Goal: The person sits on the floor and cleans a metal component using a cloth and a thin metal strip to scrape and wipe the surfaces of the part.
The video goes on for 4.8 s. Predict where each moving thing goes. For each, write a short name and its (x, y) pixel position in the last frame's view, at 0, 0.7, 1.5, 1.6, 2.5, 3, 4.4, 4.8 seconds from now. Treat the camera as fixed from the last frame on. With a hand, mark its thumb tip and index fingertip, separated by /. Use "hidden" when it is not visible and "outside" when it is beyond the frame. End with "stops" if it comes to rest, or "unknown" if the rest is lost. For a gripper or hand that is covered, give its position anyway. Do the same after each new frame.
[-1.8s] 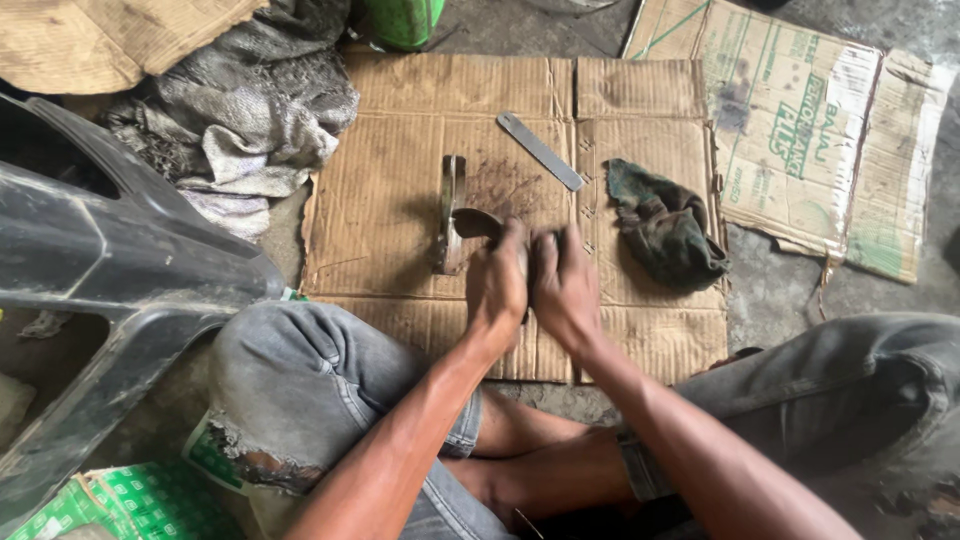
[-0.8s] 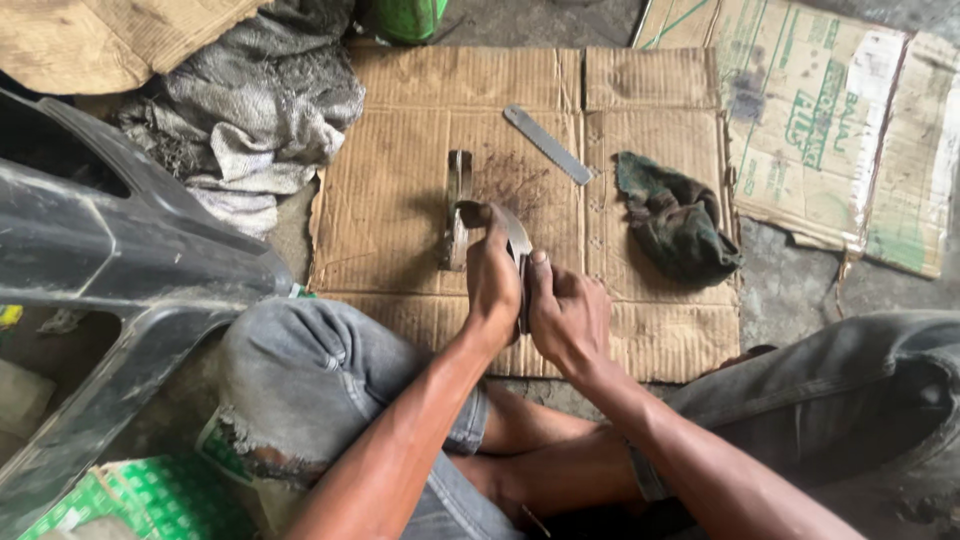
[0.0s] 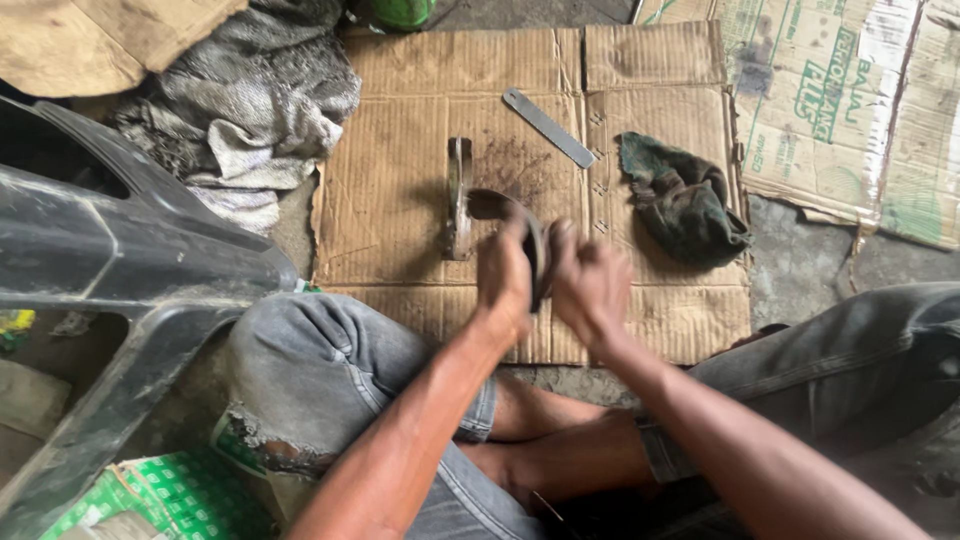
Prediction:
left hand: (507, 211)/(536, 245) (497, 212)/(528, 236) (495, 201)/(524, 225) (486, 214)/(530, 237) (497, 197)/(529, 225) (513, 220)/(542, 246) (495, 210)/(527, 224) (498, 210)/(530, 211)
right hand: (565, 222)/(559, 279) (551, 241)/(551, 283) (540, 240)/(542, 285) (536, 241)/(536, 277) (534, 247)/(539, 279) (549, 215)/(548, 257) (536, 227)/(543, 261) (544, 206)/(545, 241)

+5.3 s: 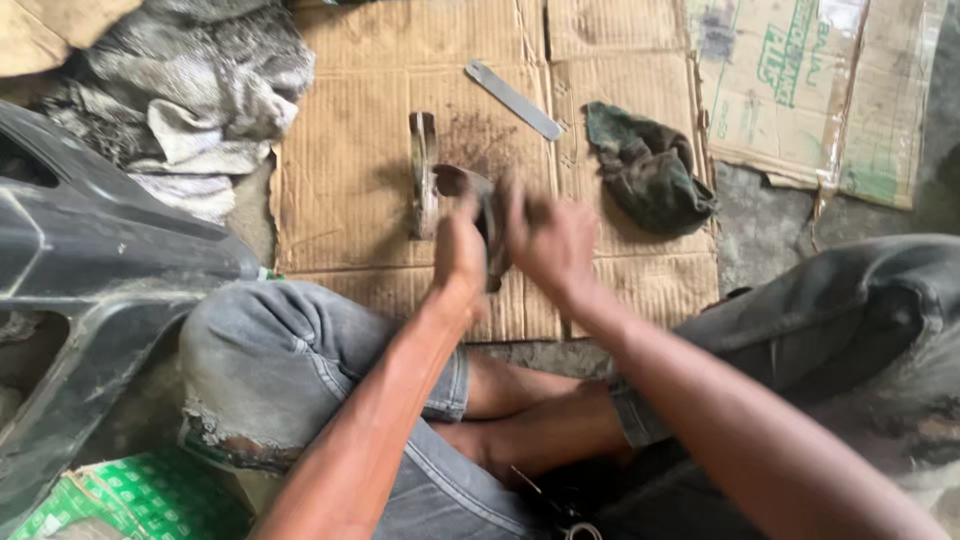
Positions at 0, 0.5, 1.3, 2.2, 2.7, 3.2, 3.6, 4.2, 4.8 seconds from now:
curved metal brake shoe: (486, 214) (494, 216) (498, 233) (497, 234) (483, 219) stops
left hand: (463, 198)/(497, 231) (464, 181)/(498, 205) (479, 201)/(513, 218) (477, 200)/(519, 226) (459, 199)/(501, 220) (469, 185)/(495, 216) (451, 196)/(498, 217) (462, 197)/(504, 229) (447, 191)/(485, 216)
right hand: (509, 179)/(515, 223) (500, 234)/(514, 268) (522, 191)/(519, 234) (516, 204)/(525, 244) (504, 204)/(512, 240) (500, 208)/(517, 247) (500, 213)/(523, 246) (504, 213)/(528, 248) (506, 230)/(527, 264)

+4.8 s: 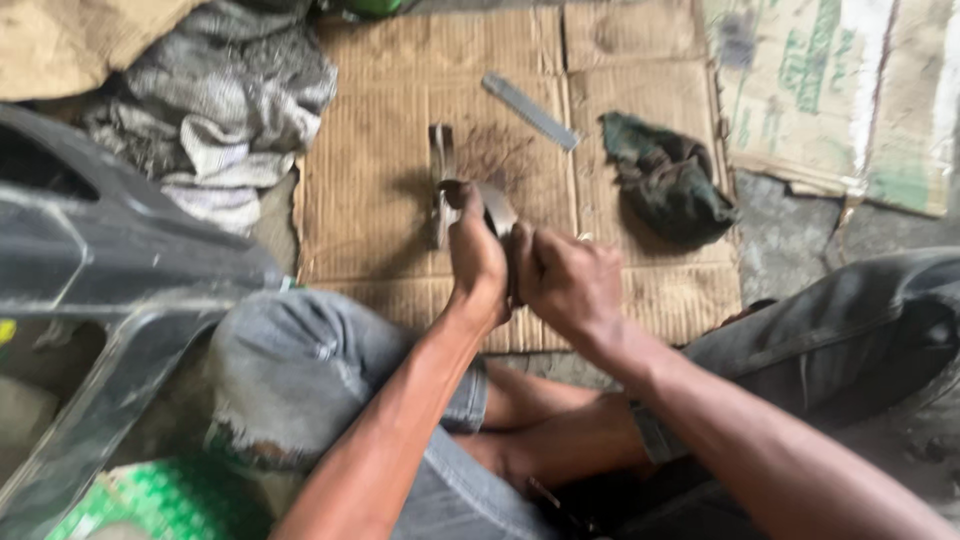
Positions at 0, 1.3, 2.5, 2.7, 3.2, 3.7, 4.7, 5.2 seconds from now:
curved metal brake shoe: (498, 220) (488, 194) (435, 211) (438, 201) (464, 211) (467, 219) (475, 222) (478, 233)
small folded piece of sandpaper: hidden hidden (532, 248) (521, 265) (529, 260) (536, 256) hidden hidden
left hand: (461, 192)/(499, 217) (501, 208)/(518, 237) (410, 178)/(436, 204) (471, 179)/(476, 226) (519, 194)/(509, 227) (516, 203)/(503, 233) (492, 185)/(496, 225) (495, 192)/(500, 227)
right hand: (520, 232)/(541, 267) (539, 219)/(528, 264) (537, 207)/(528, 210) (524, 213)/(516, 239) (536, 222)/(530, 245) (555, 208)/(546, 233) (548, 212)/(555, 225) (545, 202)/(551, 215)

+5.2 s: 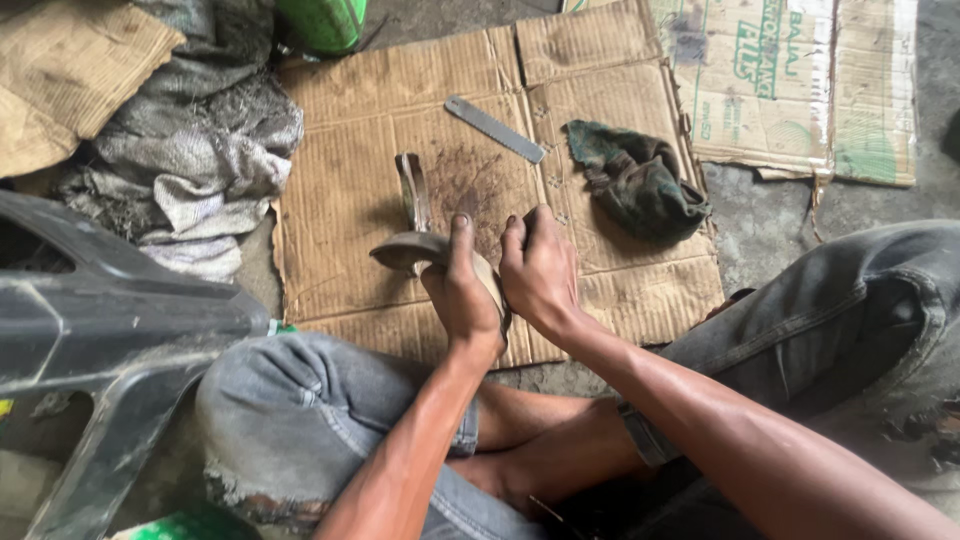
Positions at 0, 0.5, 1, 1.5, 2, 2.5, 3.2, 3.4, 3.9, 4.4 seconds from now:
curved metal brake shoe: (450, 258) (469, 261) (476, 257) (479, 261) (477, 254) (477, 261) (483, 257) (480, 259) (473, 264) (466, 250)
left hand: (460, 217)/(472, 249) (476, 217)/(502, 253) (464, 214)/(504, 250) (461, 220)/(505, 249) (446, 229)/(503, 244) (447, 231)/(496, 252) (450, 220)/(495, 259) (442, 219)/(486, 243) (428, 215)/(471, 242) (424, 215)/(468, 240)
right hand: (512, 219)/(521, 231) (512, 214)/(522, 224) (504, 221)/(512, 233) (504, 222)/(515, 228) (498, 231)/(493, 225) (497, 224)/(491, 201) (513, 214)/(504, 197) (515, 212)/(504, 211) (502, 218)/(497, 234) (506, 216)/(506, 230)

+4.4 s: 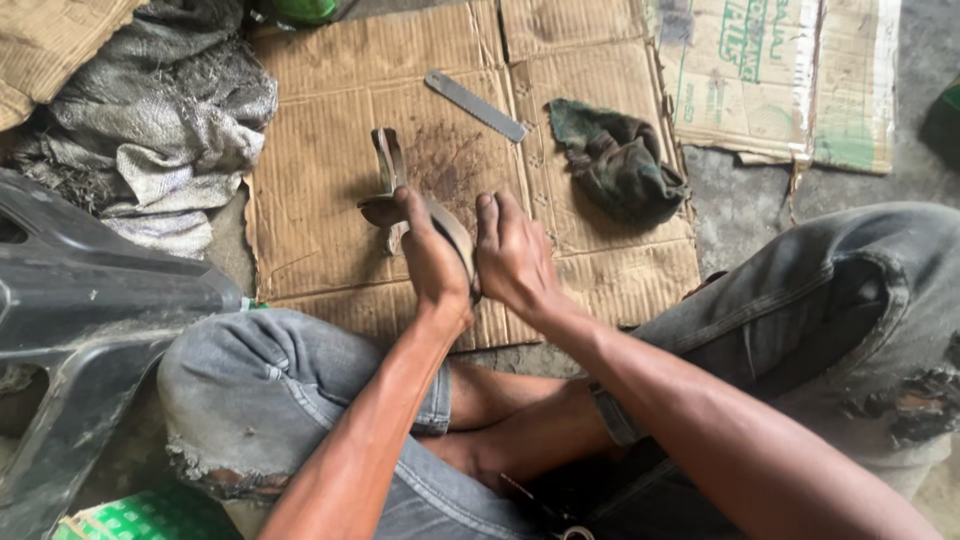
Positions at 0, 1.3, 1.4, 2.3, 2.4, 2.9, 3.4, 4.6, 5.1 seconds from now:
curved metal brake shoe: (446, 233) (456, 246) (457, 248) (477, 250) (472, 252) (472, 258) (467, 260) (468, 262) (458, 265)
small folded piece of sandpaper: hidden (507, 216) (508, 216) (505, 224) (507, 220) (467, 214) (449, 207) (455, 213) (449, 215)
left hand: (402, 196)/(448, 223) (414, 180)/(466, 217) (417, 182)/(475, 219) (453, 212)/(493, 239) (455, 209)/(489, 238) (452, 227)/(481, 240) (458, 229)/(488, 242) (460, 223)/(482, 229) (454, 216)/(477, 224)
right hand: (486, 198)/(486, 212) (506, 159)/(519, 183) (496, 161)/(518, 177) (498, 186)/(522, 182) (503, 175)/(513, 177) (477, 211)/(479, 215) (439, 321)/(464, 207) (450, 317)/(460, 188) (454, 357)/(454, 214)

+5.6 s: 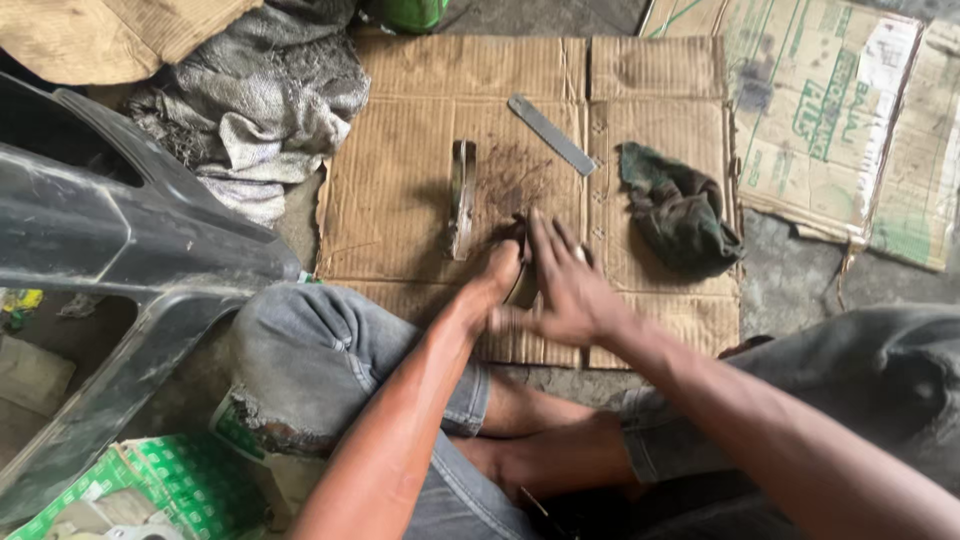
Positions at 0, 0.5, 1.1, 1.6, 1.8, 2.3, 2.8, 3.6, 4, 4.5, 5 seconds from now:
curved metal brake shoe: (522, 276) (519, 289) (519, 278) (506, 267) (506, 273) (488, 251) (522, 247) (521, 253) (528, 254) (526, 254) (525, 267)
small folded piece of sandpaper: (525, 228) (530, 242) (528, 233) (561, 257) (590, 241) (578, 239) (602, 226) (546, 242) hidden hidden hidden
left hand: (521, 241)/(541, 254) (524, 234)/(542, 250) (522, 226)/(538, 244) (520, 231)/(531, 254) (522, 227)/(534, 258) (517, 274)/(513, 270) (530, 276)/(522, 253) (522, 265)/(519, 268) (524, 276)/(516, 273) (531, 268)/(513, 259) (522, 273)/(514, 271)
right hand: (489, 322)/(539, 206) (502, 379)/(541, 245) (507, 350)/(538, 220) (543, 251)/(530, 218) (579, 221)/(554, 216) (586, 215)/(585, 210) (599, 193)/(601, 186) (561, 261)/(523, 256) (566, 235)/(532, 244) (566, 260)/(535, 251) (556, 272)/(519, 269)

